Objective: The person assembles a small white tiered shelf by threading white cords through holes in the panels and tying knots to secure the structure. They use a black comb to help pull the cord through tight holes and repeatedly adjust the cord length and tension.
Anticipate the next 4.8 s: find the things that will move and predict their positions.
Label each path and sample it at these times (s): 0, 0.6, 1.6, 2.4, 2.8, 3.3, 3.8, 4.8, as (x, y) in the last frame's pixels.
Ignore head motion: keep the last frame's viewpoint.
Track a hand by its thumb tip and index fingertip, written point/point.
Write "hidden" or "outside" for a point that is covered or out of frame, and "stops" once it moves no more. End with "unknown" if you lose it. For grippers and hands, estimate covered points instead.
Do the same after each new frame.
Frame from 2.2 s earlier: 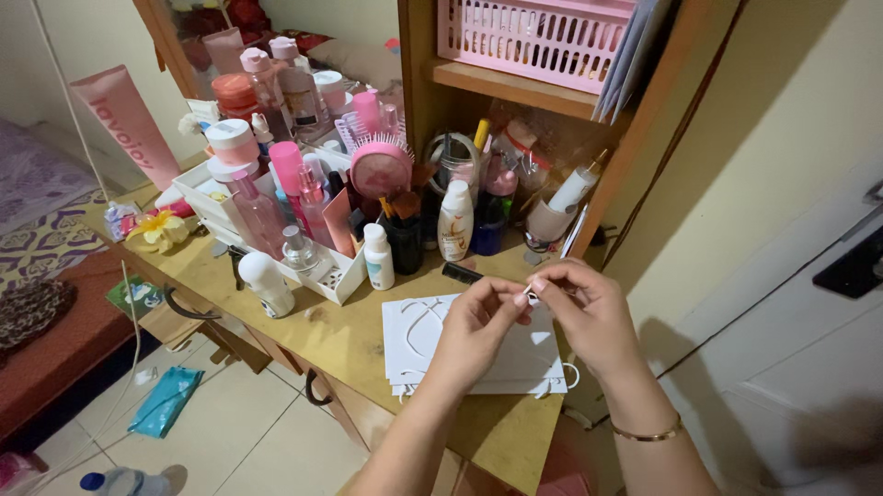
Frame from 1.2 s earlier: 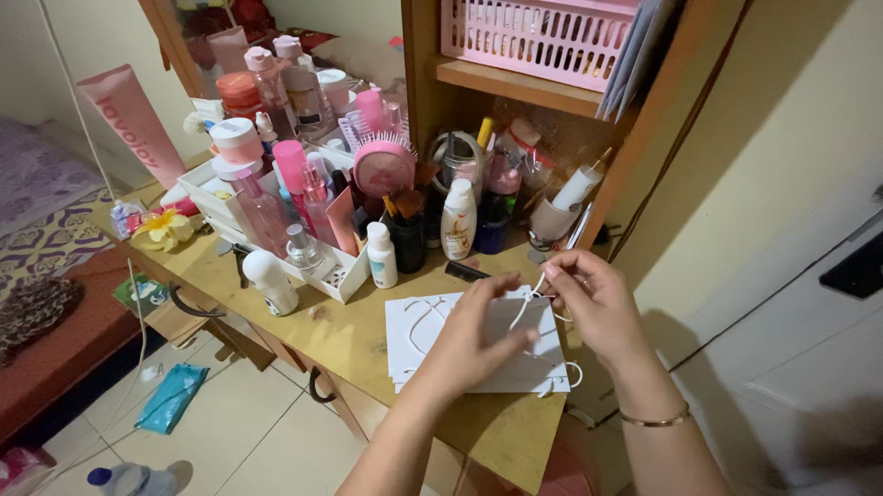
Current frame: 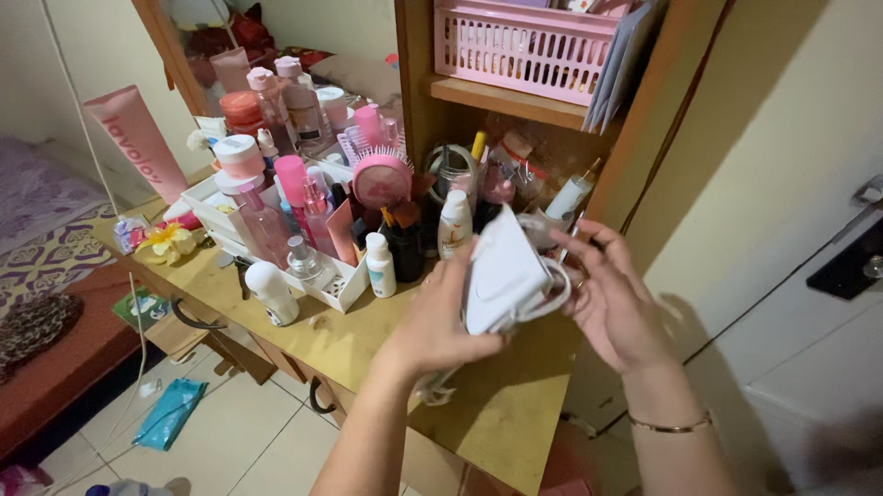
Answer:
white three-tier corded shelf: (499, 282) (477, 317) (489, 303) (485, 250) (514, 246) (497, 270) (494, 231) (505, 220)
left hand: (496, 341)/(468, 242) (419, 293)/(474, 259) (431, 295)/(471, 281) (466, 325)/(453, 318) (450, 358)/(440, 372) (433, 336)/(393, 318) (432, 345)/(402, 296) (448, 371)/(422, 289)
right hand: (585, 257)/(574, 234) (520, 288)/(515, 258) (538, 210)/(530, 235) outside/(551, 28) outside/(556, 19) (526, 57)/(528, 60) outside outside

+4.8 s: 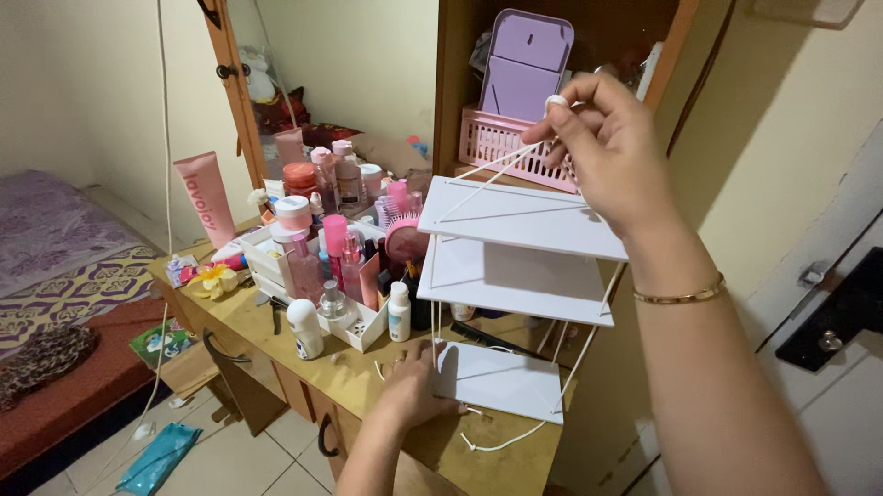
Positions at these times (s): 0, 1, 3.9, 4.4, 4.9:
white three-tier corded shelf: (515, 282) (538, 248) (531, 186) (541, 191) (534, 221)
left hand: (458, 415)/(440, 340) (466, 436)/(432, 330) (441, 428)/(414, 318) (447, 429)/(420, 320) (453, 357)/(399, 244)
right hand: (552, 106)/(555, 114) (595, 32)/(578, 50) unknown

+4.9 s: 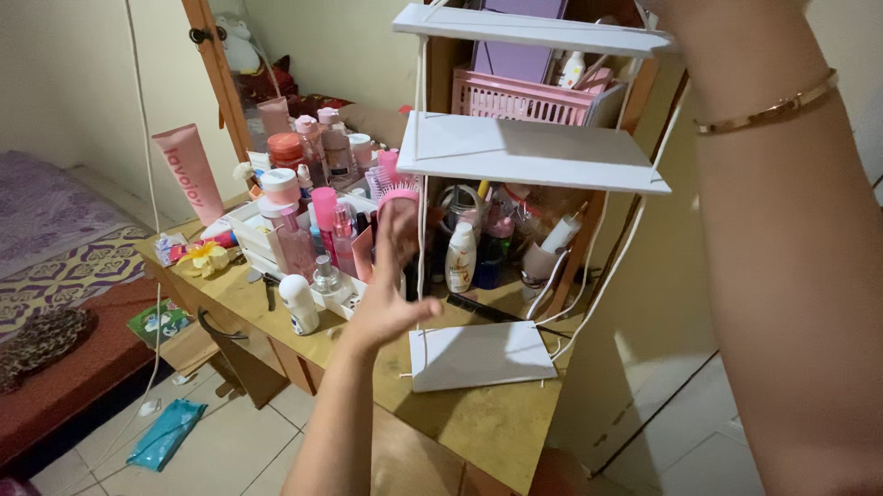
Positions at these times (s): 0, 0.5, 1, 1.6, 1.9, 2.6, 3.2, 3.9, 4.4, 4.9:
white three-tier corded shelf: (525, 175) (515, 218) (498, 315) (480, 318) (472, 313) (468, 320) (467, 319) (486, 321) stops
left hand: (444, 314)/(385, 202) (443, 253)/(402, 142) (449, 301)/(436, 283) (448, 296)/(430, 282) (456, 301)/(434, 291) (451, 300)/(435, 287) (459, 306)/(453, 297) (444, 314)/(435, 304) (441, 323)/(434, 315) (444, 326)/(435, 317)

